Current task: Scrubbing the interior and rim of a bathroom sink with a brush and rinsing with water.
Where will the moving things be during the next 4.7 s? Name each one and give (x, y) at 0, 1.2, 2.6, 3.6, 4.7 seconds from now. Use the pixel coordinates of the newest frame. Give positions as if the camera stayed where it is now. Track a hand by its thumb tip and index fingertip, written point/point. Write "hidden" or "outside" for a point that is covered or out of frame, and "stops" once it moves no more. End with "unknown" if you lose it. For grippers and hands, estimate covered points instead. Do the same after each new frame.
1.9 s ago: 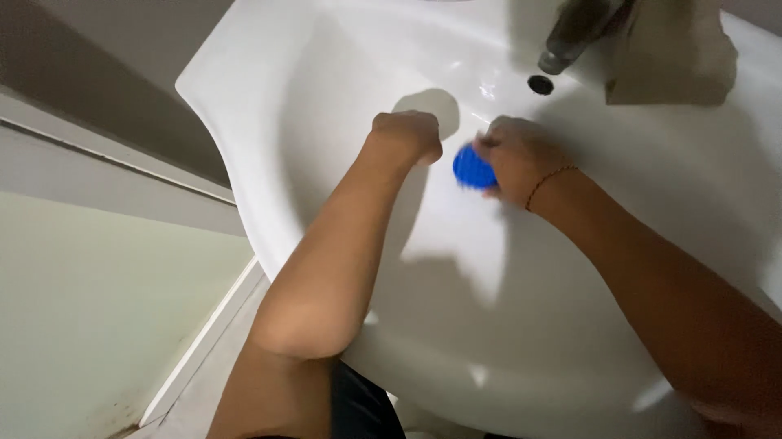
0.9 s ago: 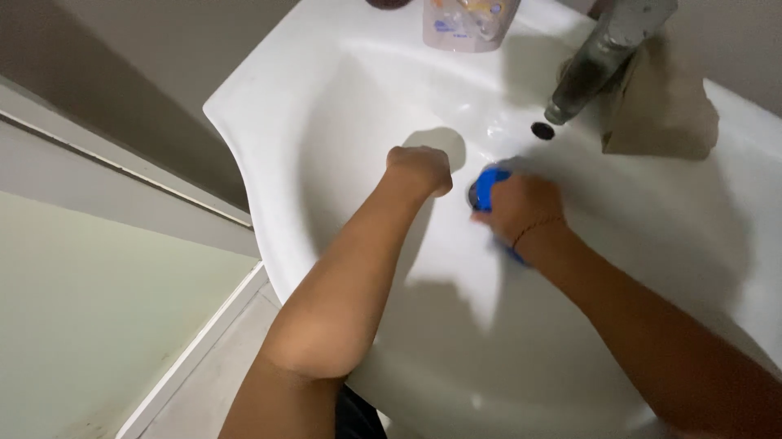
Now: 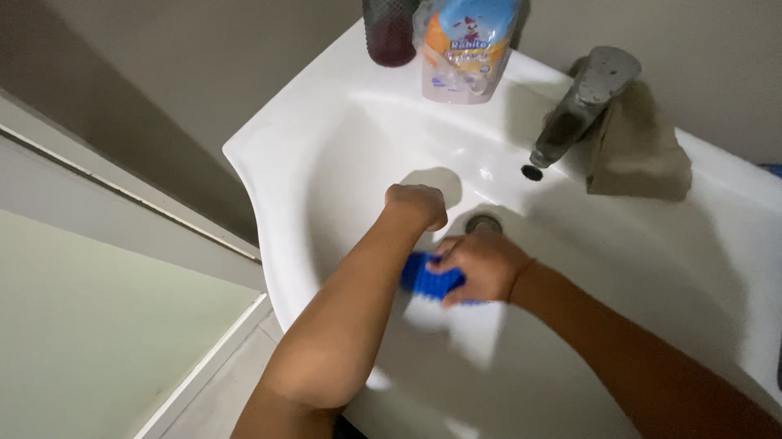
blue scrub brush: (437, 278) (447, 283) (492, 233) (457, 306) (514, 232)
right hand: (446, 307)/(438, 272) (463, 303)/(445, 272) (517, 262)/(508, 231) (478, 328)/(446, 286) (543, 258)/(543, 241)

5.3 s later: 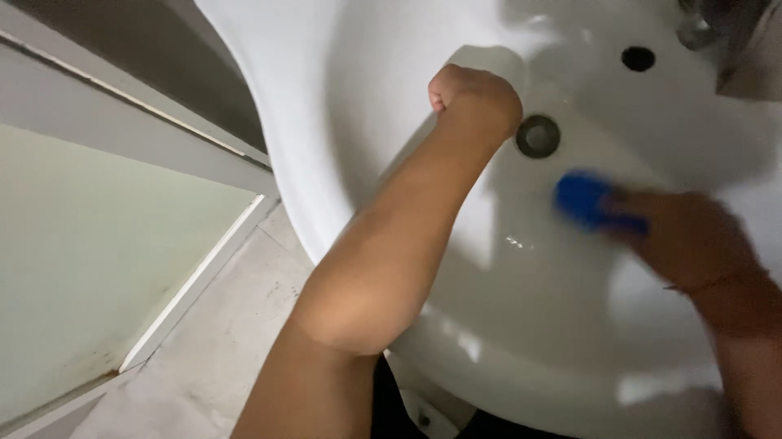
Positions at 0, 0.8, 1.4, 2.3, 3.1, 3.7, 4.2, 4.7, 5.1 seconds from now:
blue scrub brush: (594, 205) (569, 197) (553, 136) (533, 170) (542, 183) (528, 174) (541, 144) (543, 137) (511, 222)
left hand: (478, 128)/(471, 131) (456, 131)/(454, 137) (459, 130)/(463, 123) (460, 132)/(458, 133) stops
right hand: (607, 240)/(616, 214) (591, 233)/(587, 209) (547, 169)/(548, 168) (533, 213)/(520, 169) (553, 208)/(531, 167) (551, 202)/(513, 167) (548, 180)/(534, 134) (538, 183)/(540, 130) (532, 246)/(520, 216)

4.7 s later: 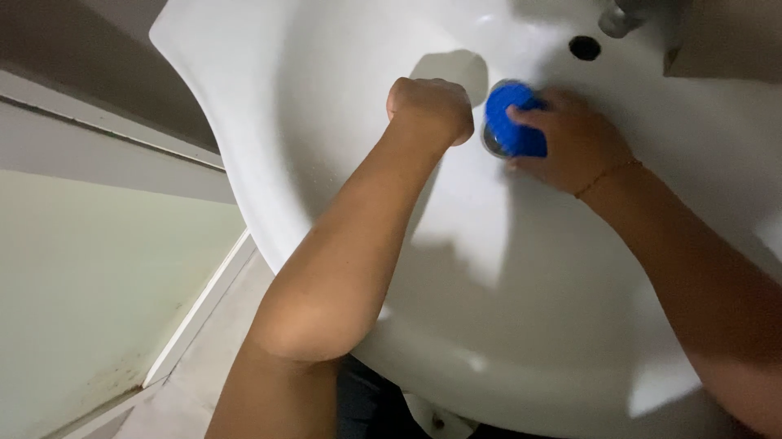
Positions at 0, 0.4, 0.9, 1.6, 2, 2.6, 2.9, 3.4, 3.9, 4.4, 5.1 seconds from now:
blue scrub brush: (518, 124) (493, 214) (505, 184) (510, 131) (487, 168) (545, 284) (506, 238) (513, 237) (525, 167) (528, 197) (563, 188)
left hand: (428, 131)/(432, 138) (432, 129)/(432, 134) (428, 128)/(427, 130) (426, 127)/(430, 129) (453, 96)/(463, 79) (498, 109)/(497, 100) (517, 116)/(514, 110) (498, 92)/(502, 88) (495, 80)/(500, 80) (562, 123)/(546, 138) (545, 129)/(535, 128)
right hand: (519, 172)/(515, 117) (516, 237)/(501, 208) (533, 216)/(525, 179) (521, 165)/(513, 135) (515, 195)/(498, 172) (565, 313)/(517, 268) (495, 265)/(484, 224) (522, 268)/(502, 226) (533, 208)/(529, 174) (544, 231)/(548, 207) (575, 210)/(593, 187)

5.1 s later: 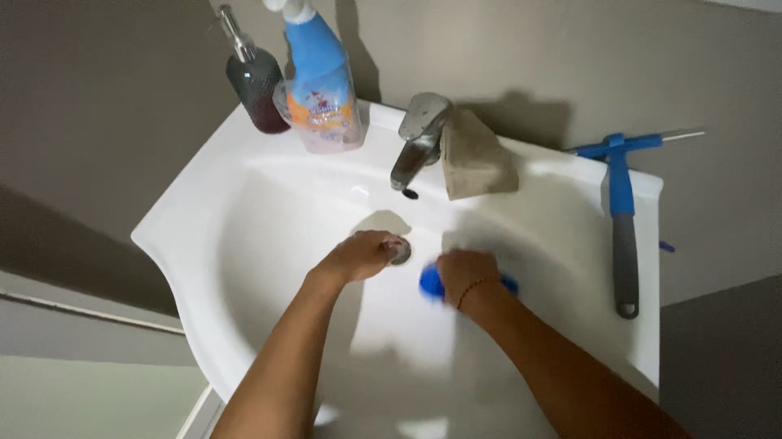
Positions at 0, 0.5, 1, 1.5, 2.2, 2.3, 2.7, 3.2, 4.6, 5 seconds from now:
blue scrub brush: (437, 282) (386, 275) (402, 274) (418, 273) (414, 344) (413, 335) (404, 316) (436, 329) (410, 344) (413, 269)
left hand: (396, 248)/(398, 247) (377, 239)/(375, 238) (359, 210)/(359, 211) (372, 220)/(374, 218) (391, 229)/(395, 227) (397, 239)/(400, 238) (407, 271)/(402, 271) (403, 270)/(400, 269) (396, 267)/(395, 272) (390, 262)/(380, 261)
right hand: (450, 296)/(457, 276) (387, 294)/(392, 272) (384, 258)/(388, 239) (435, 292)/(418, 274) (426, 367)/(403, 341) (423, 358)/(401, 333) (414, 339)/(396, 318) (440, 351)/(425, 326) (421, 371)/(393, 341) (418, 296)/(403, 267)

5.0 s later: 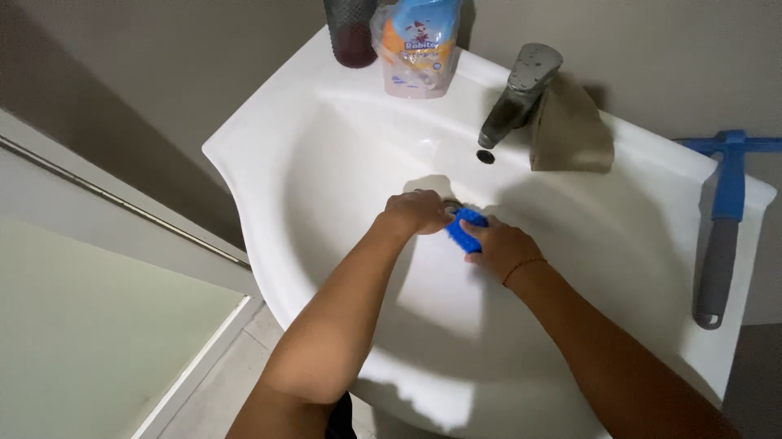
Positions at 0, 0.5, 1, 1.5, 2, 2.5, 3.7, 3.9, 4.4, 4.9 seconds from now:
blue scrub brush: (467, 232) (488, 328) (504, 346) (461, 330) (444, 269) (453, 198) (486, 339) (519, 344) (528, 335) (386, 227)
left hand: (448, 220)/(434, 218) (450, 210)/(434, 206) (447, 212)/(431, 223) (450, 209)/(433, 210) (450, 211)/(434, 218) (450, 208)/(432, 206) (450, 200)/(436, 192) (450, 200)/(438, 193) (449, 199)/(438, 193) (452, 168)/(448, 169)
right hand: (467, 259)/(456, 228) (490, 350)/(458, 318) (523, 361)/(470, 345) (471, 347)/(433, 318) (449, 297)/(438, 269) (448, 226)/(450, 208) (508, 357)/(481, 339) (526, 366)/(497, 338) (529, 355)/(502, 325) (408, 269)/(415, 244)

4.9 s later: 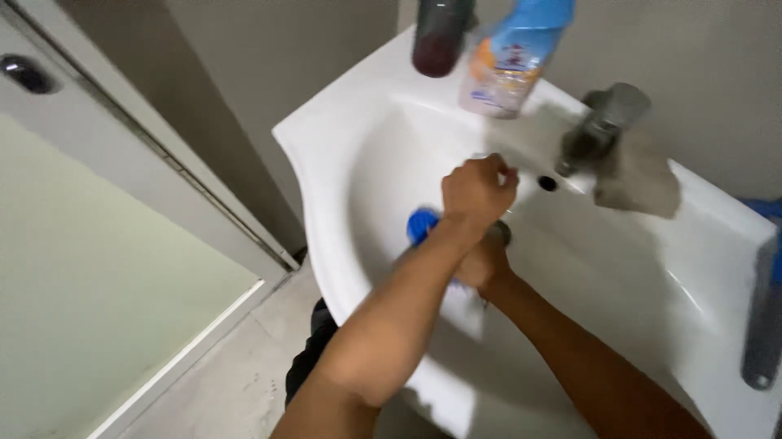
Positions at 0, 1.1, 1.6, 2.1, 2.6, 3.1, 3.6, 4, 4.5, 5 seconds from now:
blue scrub brush: (425, 227) (503, 270) (501, 294) (491, 282) (496, 234) (482, 328) (537, 369) (489, 329) (519, 289) (554, 360)
right hand: (442, 272)/(451, 249) (513, 294)/(504, 274) (511, 317)/(499, 294) (503, 305)/(495, 283) (484, 244)/(495, 227) (495, 348)/(493, 330) (543, 390)/(526, 358) (508, 362)/(496, 337) (535, 316)/(538, 299) (553, 383)/(535, 358)

